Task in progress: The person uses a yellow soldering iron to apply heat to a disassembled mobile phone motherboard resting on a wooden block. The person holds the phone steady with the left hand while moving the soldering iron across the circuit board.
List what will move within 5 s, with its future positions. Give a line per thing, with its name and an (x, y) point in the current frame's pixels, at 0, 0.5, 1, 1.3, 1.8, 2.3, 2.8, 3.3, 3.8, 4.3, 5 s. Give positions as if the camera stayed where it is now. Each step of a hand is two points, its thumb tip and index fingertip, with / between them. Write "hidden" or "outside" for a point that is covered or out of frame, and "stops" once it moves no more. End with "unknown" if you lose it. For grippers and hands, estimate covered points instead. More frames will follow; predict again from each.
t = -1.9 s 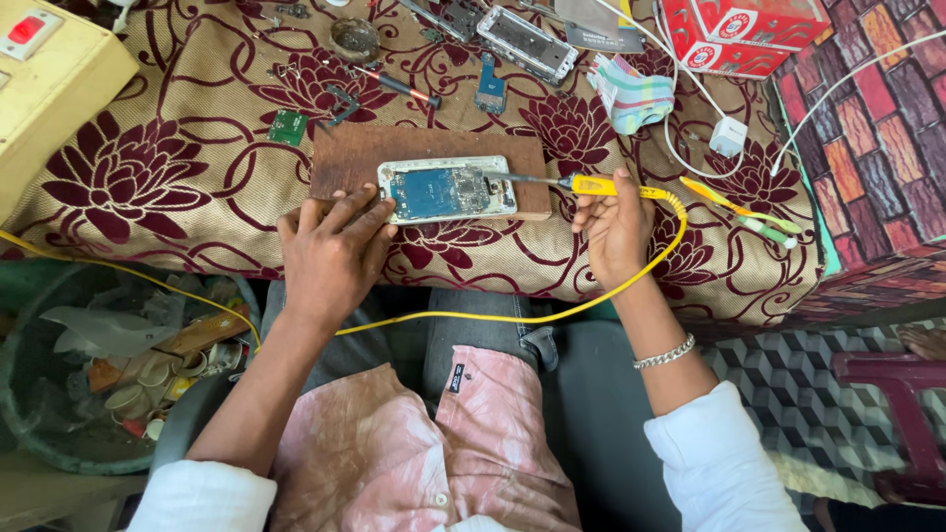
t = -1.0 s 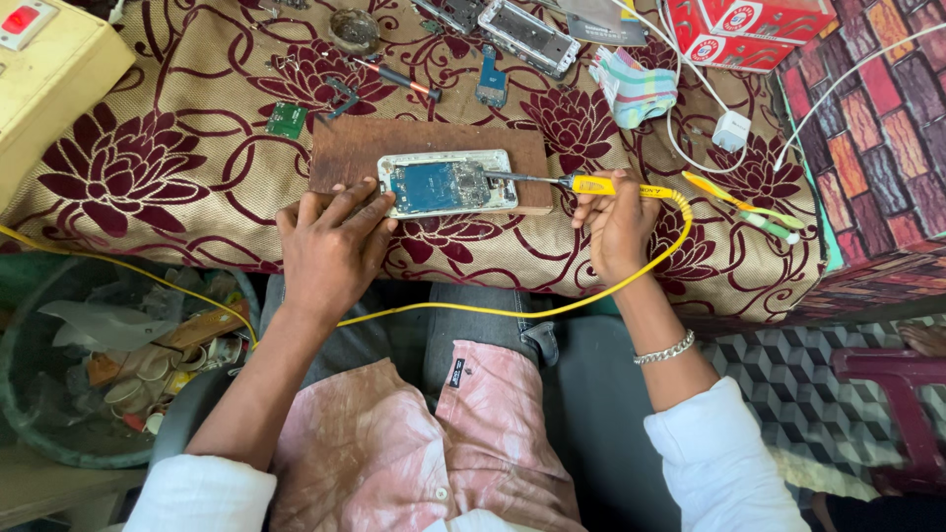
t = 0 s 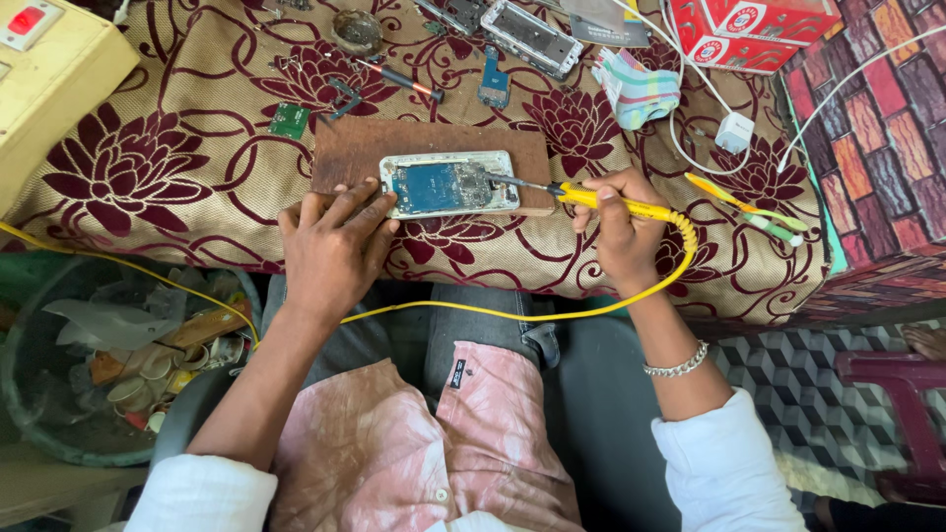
yellow soldering iron: (579, 195) (574, 198) (592, 186) (597, 186) (589, 186) (588, 186) (584, 186) (580, 186) (574, 184) stops
right hand: (603, 185)/(591, 190) (598, 191)/(586, 196) (625, 175)/(605, 177) (630, 174)/(607, 179) (622, 174)/(599, 179) (622, 173)/(595, 178) (620, 174)/(592, 178) (616, 175)/(589, 180) (609, 174)/(581, 179) stops

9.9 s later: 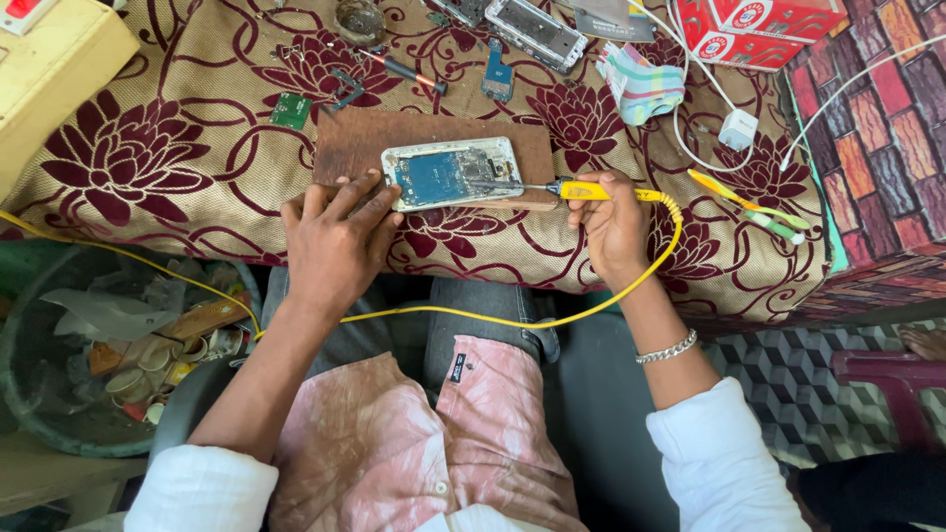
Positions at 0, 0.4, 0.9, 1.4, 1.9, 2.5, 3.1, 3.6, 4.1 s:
yellow soldering iron: (578, 191) (582, 189) (581, 191) (579, 191) (576, 186) (572, 185) (566, 191) (553, 197) (535, 214)
right hand: (611, 177)/(587, 179) (616, 175)/(592, 178) (615, 177)/(592, 180) (611, 177)/(592, 179) (614, 168)/(584, 175) (603, 173)/(581, 177) (599, 175)/(579, 185) (584, 184)/(566, 193) (549, 203)/(546, 212)

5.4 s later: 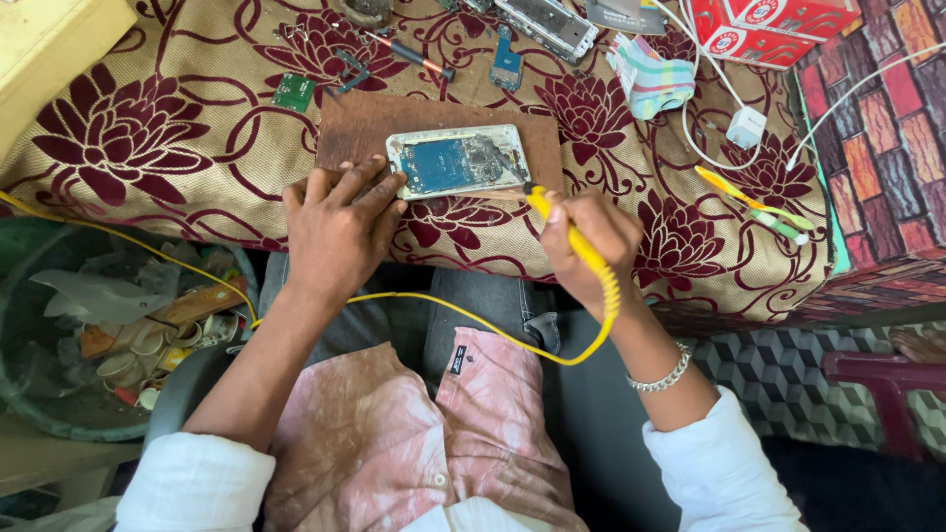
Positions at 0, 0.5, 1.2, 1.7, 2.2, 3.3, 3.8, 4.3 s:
yellow soldering iron: (548, 210) (552, 201) (595, 178) (589, 178) (618, 185) (596, 183) stops
left hand: (401, 206)/(398, 176) (402, 206)/(399, 176) (401, 207)/(397, 175) (393, 202)/(390, 170) (384, 191)/(388, 171) (391, 203)/(389, 180) stops
right hand: (556, 203)/(564, 214) (575, 189)/(566, 203) (631, 160)/(611, 174) (646, 167)/(595, 171) (667, 193)/(632, 174) (626, 184)/(601, 174) (616, 186)/(596, 177) (617, 186)/(598, 180)

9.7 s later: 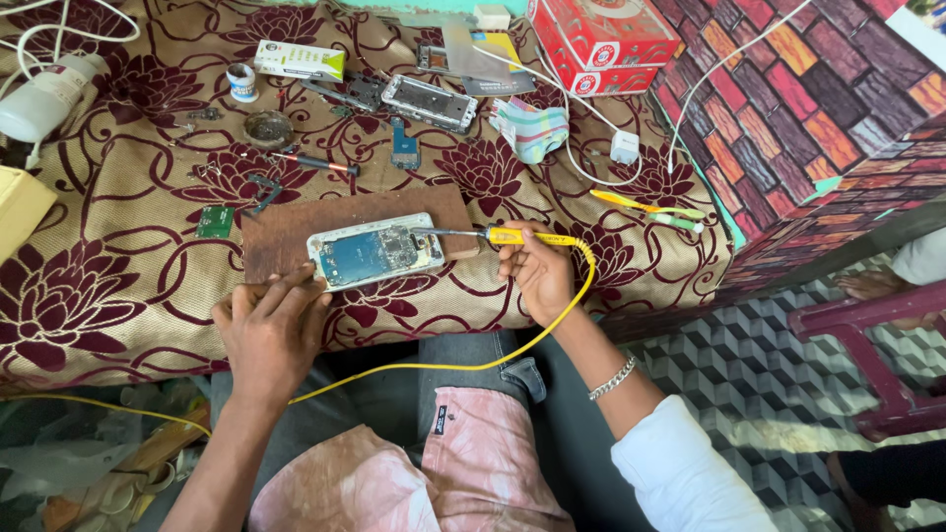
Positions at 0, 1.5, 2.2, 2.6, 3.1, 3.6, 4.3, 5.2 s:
left hand: (325, 298)/(317, 284) (336, 298)/(316, 273) (336, 296)/(326, 270) (334, 293)/(325, 272) (336, 291)/(324, 273) (338, 289)/(324, 275) (338, 289)/(323, 275) (337, 289)/(332, 268)
right hand: (530, 232)/(509, 227) (535, 237)/(510, 232) (533, 236)/(509, 235) (539, 235)/(515, 237) (537, 224)/(513, 230) (544, 222)/(515, 232) (553, 221)/(515, 223) (534, 224)/(514, 231)

